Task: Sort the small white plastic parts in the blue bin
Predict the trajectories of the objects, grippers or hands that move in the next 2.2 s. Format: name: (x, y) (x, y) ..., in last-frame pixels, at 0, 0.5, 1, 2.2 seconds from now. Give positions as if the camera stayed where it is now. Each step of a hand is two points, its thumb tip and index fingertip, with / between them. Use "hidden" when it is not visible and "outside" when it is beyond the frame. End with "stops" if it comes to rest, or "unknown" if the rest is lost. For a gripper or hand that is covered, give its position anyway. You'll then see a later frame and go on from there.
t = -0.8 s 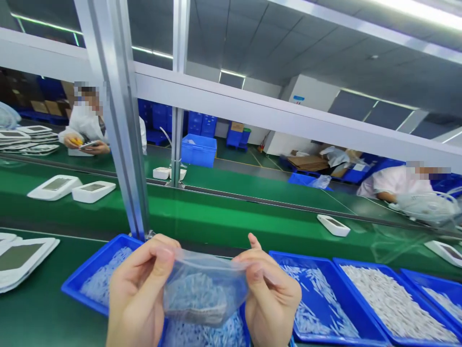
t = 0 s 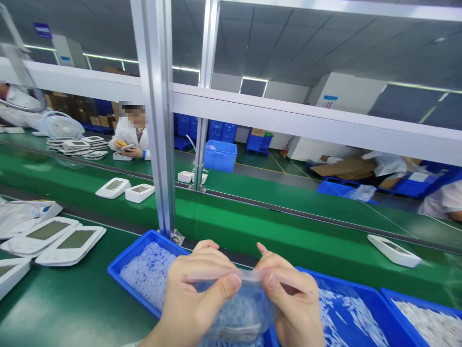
clear zip bag of small plastic parts: (237, 308) (226, 304) (239, 306) (251, 304)
left hand: (242, 276)/(247, 292) (246, 285)/(239, 279) (246, 286)/(245, 292) (246, 282)/(246, 284)
right hand: (260, 273)/(255, 293) (253, 288)/(247, 286) (247, 285)/(248, 286) (269, 276)/(268, 282)

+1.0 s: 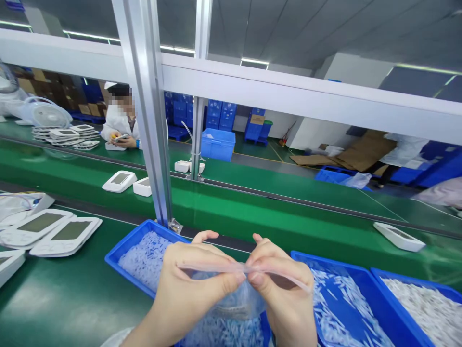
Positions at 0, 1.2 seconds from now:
clear zip bag of small plastic parts: (237, 294) (249, 291)
right hand: (245, 272)/(247, 274) (269, 262)/(267, 269)

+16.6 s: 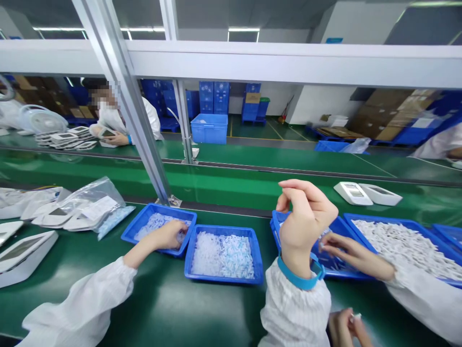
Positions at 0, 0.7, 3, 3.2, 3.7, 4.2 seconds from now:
clear zip bag of small plastic parts: (97, 207) (97, 207) hidden (108, 201) (148, 214) (148, 214)
blue tray of translucent white parts: (159, 229) (159, 229) (159, 229) (159, 229) (160, 233) (146, 231)
left hand: (176, 244)/(186, 239) (179, 228)/(184, 228) unknown

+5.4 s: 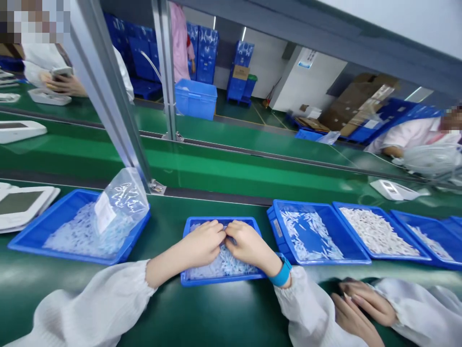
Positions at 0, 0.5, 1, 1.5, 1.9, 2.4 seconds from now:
left hand: (219, 244)/(222, 244) (218, 237)/(214, 242) (213, 237)/(215, 241) (215, 226)/(223, 224) (215, 220)/(221, 218) (240, 249)/(233, 223)
right hand: (229, 238)/(227, 243) (229, 231)/(226, 235) (230, 227)/(225, 229) (230, 225)/(229, 232) (231, 226)/(224, 227) (233, 245)/(226, 247)

